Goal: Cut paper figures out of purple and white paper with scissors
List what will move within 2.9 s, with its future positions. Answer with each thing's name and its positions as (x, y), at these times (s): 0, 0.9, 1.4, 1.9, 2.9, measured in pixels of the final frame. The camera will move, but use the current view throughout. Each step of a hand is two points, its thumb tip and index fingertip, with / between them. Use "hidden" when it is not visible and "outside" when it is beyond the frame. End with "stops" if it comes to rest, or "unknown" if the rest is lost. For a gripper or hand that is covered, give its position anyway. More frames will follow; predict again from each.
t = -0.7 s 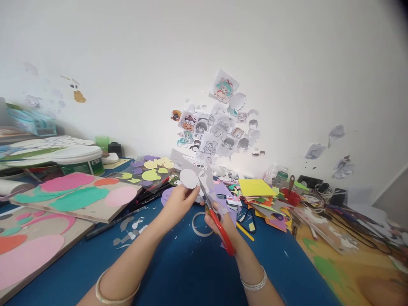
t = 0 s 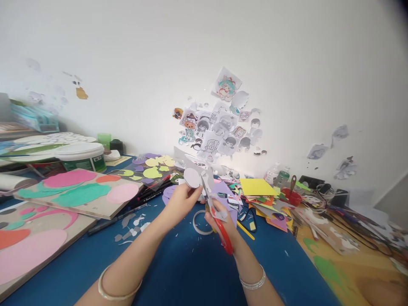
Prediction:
left hand: (204, 187)/(204, 194) (204, 188)/(205, 192) (201, 184)/(201, 197) (199, 187)/(197, 196) (200, 189)/(197, 202)

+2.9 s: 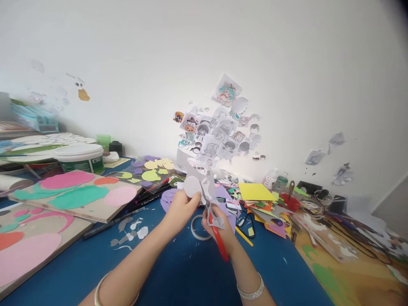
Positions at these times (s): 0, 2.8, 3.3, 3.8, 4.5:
pale purple sheet with white paper figure: (196, 176) (191, 186) (189, 191) (179, 203) (187, 199)
left hand: (200, 193)/(197, 206) (210, 197)/(209, 210) (184, 172)/(201, 180) (206, 196)/(204, 195) (211, 192)/(206, 199)

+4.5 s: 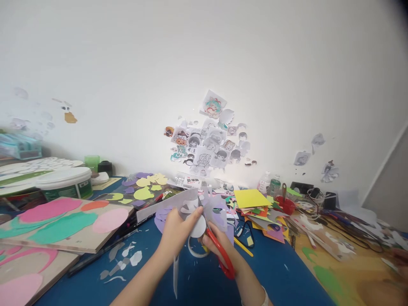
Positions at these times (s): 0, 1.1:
left hand: (204, 206)/(200, 213) (196, 202)/(195, 214)

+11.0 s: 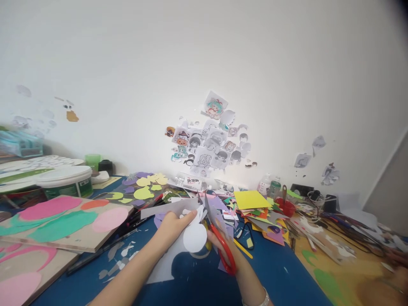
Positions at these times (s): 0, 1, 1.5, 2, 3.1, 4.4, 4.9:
red-handled scissors: (214, 230) (214, 232) (213, 232) (208, 231) (217, 216) (224, 219) (217, 226)
pale purple sheet with white paper figure: (177, 229) (174, 228) (168, 226) (168, 224) (165, 223) (200, 200) (177, 190)
left hand: (196, 211)/(186, 226) (196, 211)/(182, 226) (191, 213)/(177, 220) (189, 208)/(174, 217) (185, 214)/(172, 225) (207, 220)/(204, 228) (193, 204)/(191, 214)
right hand: (204, 228)/(202, 218) (205, 232)/(199, 224) (205, 233)/(200, 230) (206, 229)/(206, 212) (220, 216)/(222, 202) (212, 218)/(216, 207) unknown

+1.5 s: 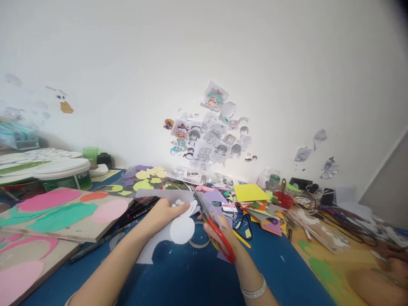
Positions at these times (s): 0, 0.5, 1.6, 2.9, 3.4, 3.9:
red-handled scissors: (212, 224) (207, 222) (217, 208) (223, 211) (216, 217) (208, 225)
pale purple sheet with white paper figure: (167, 218) (167, 216) (165, 215) (199, 192) (176, 183) (180, 182)
left hand: (190, 205)/(176, 212) (188, 200)/(173, 209) (185, 206)/(172, 216) (207, 211)/(203, 219) (192, 197)/(190, 206) (195, 199)/(193, 211)
right hand: (204, 224)/(199, 221) (205, 220)/(205, 204) (219, 208)/(222, 195) (211, 209)/(215, 200) unknown

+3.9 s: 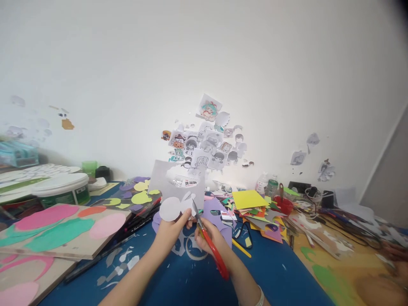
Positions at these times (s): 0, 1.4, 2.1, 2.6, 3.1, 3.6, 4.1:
pale purple sheet with white paper figure: (177, 192) (181, 192) (181, 197) (180, 196) (178, 203) stops
left hand: (192, 209)/(190, 221) (194, 211)/(192, 224) (190, 210)/(189, 218) (193, 211)/(190, 218) (190, 214)/(192, 219) (187, 211)/(180, 210) (192, 211)/(188, 215)
right hand: (195, 233)/(194, 220) (194, 239)/(191, 223) (191, 241)/(190, 227) (195, 237)/(190, 226) (196, 235)/(189, 223) (193, 239)/(195, 226) (194, 235)/(191, 223)

